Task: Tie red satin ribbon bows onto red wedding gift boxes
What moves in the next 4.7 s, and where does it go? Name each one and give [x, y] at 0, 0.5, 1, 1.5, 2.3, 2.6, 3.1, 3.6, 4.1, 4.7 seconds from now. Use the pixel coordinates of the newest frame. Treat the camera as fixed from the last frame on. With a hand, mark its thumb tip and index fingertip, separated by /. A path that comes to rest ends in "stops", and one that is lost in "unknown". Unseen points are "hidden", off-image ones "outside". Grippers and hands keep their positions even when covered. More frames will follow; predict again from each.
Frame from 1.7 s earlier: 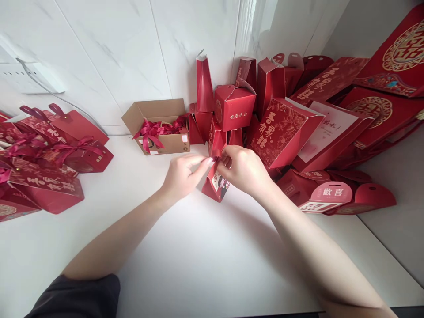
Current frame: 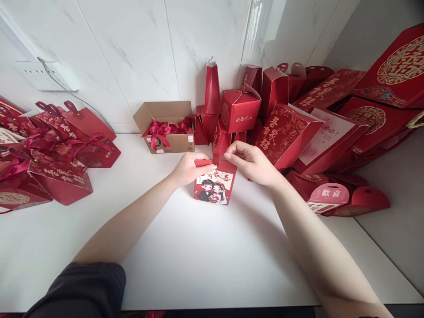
left hand: [218, 167]/[214, 169] [215, 165]/[211, 167] [210, 159]/[209, 163] [209, 159]/[207, 167] [208, 164]/[205, 160] [207, 163]/[205, 163] [209, 164]/[205, 164] [208, 162]/[205, 164] stops
right hand: [226, 155]/[227, 160] [219, 162]/[220, 165] [215, 161]/[216, 165] [215, 161]/[215, 167] [214, 162]/[214, 168] [214, 162]/[214, 167] [215, 162]/[215, 167] [215, 162]/[216, 168] [211, 166]/[220, 157] [215, 161]/[218, 157]

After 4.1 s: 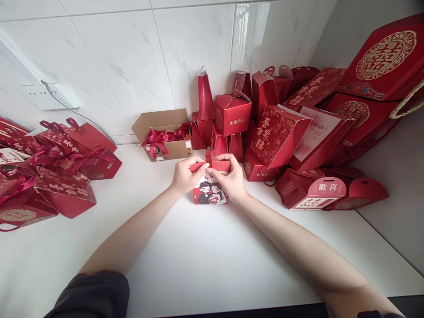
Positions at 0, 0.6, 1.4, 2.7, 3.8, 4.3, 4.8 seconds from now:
left hand: [208, 165]/[204, 169] [208, 165]/[205, 167] [206, 164]/[203, 167] [211, 169]/[209, 171] [202, 174]/[199, 175] [203, 177]/[201, 178] [213, 176]/[208, 177]
right hand: [209, 170]/[217, 160] [213, 165]/[215, 161] [213, 163]/[213, 161] [217, 161]/[219, 170] [209, 174]/[210, 173] [214, 167]/[213, 168] [210, 168]/[211, 168]

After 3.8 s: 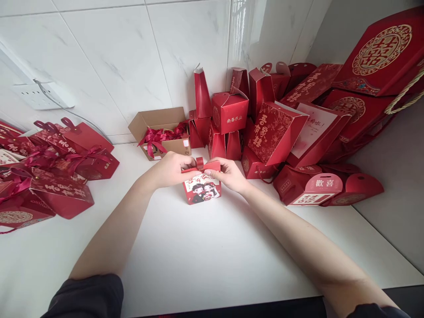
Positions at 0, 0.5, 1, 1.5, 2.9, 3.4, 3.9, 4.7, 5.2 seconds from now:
red gift box with cartoon wedding couple: [202, 184] [205, 189] [207, 190] [207, 176] [204, 180] [207, 181] [210, 183] [206, 172] [209, 176]
left hand: [199, 172]/[197, 173] [200, 176]/[199, 176] [211, 174]/[205, 176] [203, 158]/[203, 154] [200, 158]/[201, 162] [203, 160]/[203, 167] [206, 163]/[204, 167] [189, 159]/[200, 160] [198, 163]/[205, 164]
right hand: [206, 172]/[208, 171] [211, 165]/[211, 166] [207, 166]/[209, 166] [217, 155]/[213, 153] [213, 166]/[205, 158] [216, 161]/[216, 150] [211, 161]/[211, 153] [220, 161]/[216, 164] [223, 160]/[220, 174]

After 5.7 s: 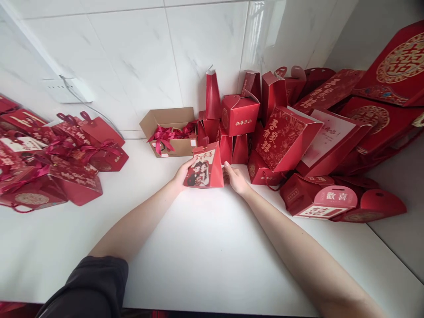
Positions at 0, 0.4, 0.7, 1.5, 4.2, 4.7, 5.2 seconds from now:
red gift box with cartoon wedding couple: [205, 168] [168, 171] [143, 172] [89, 177] [86, 172] stops
small red gift box with rounded flaps: [240, 114] [240, 114] [240, 114] [240, 114] [240, 114] [240, 114] [220, 119]
left hand: [199, 158]/[207, 161] [167, 160]/[164, 157] [138, 174]/[126, 180] [84, 179]/[73, 183] [134, 110]/[135, 112] unknown
right hand: [226, 161]/[217, 177] [221, 166]/[216, 180] [220, 169]/[216, 181] [217, 172]/[216, 182] unknown

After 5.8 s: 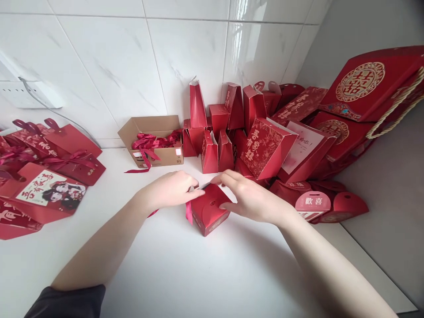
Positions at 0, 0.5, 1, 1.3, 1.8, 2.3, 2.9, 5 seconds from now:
small red gift box with rounded flaps: [208, 208] [200, 196] [201, 208] [201, 205] [203, 208] [199, 208] [200, 203] [197, 208]
red satin ribbon: [189, 210] [155, 210] [184, 218] [177, 215] [182, 217] [179, 218] [176, 202] [219, 258]
left hand: [203, 190]/[186, 199] [201, 178]/[177, 189] [200, 200]/[186, 206] [197, 201]/[185, 203] [195, 203]/[182, 205] [202, 197]/[181, 204] [198, 185]/[179, 193] [196, 192]/[214, 184]
right hand: [225, 204]/[210, 186] [226, 203]/[223, 215] [209, 218]/[212, 218] [227, 206]/[230, 210] [232, 216]/[237, 222] [215, 213]/[214, 215] [216, 221]/[217, 217] unknown

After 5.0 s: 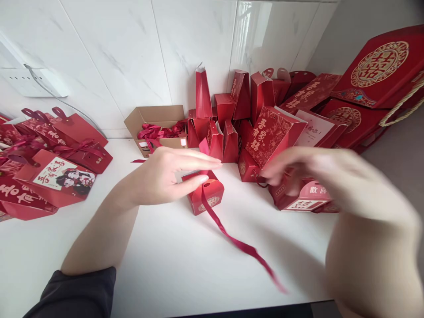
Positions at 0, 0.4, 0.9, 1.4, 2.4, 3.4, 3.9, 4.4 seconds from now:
small red gift box with rounded flaps: [204, 192] [202, 193] [204, 193] [206, 192] [206, 194] [204, 195] [209, 202] [209, 204]
red satin ribbon: [227, 234] [227, 226] [228, 227] [231, 227] [231, 229] [223, 221] [227, 229] [227, 230]
left hand: [204, 175]/[222, 168] [210, 184]/[235, 156] [194, 176]/[201, 183] [197, 181]/[208, 184] [204, 181]/[206, 191] [199, 175]/[213, 167] [205, 178]/[207, 180] [208, 182]/[213, 181]

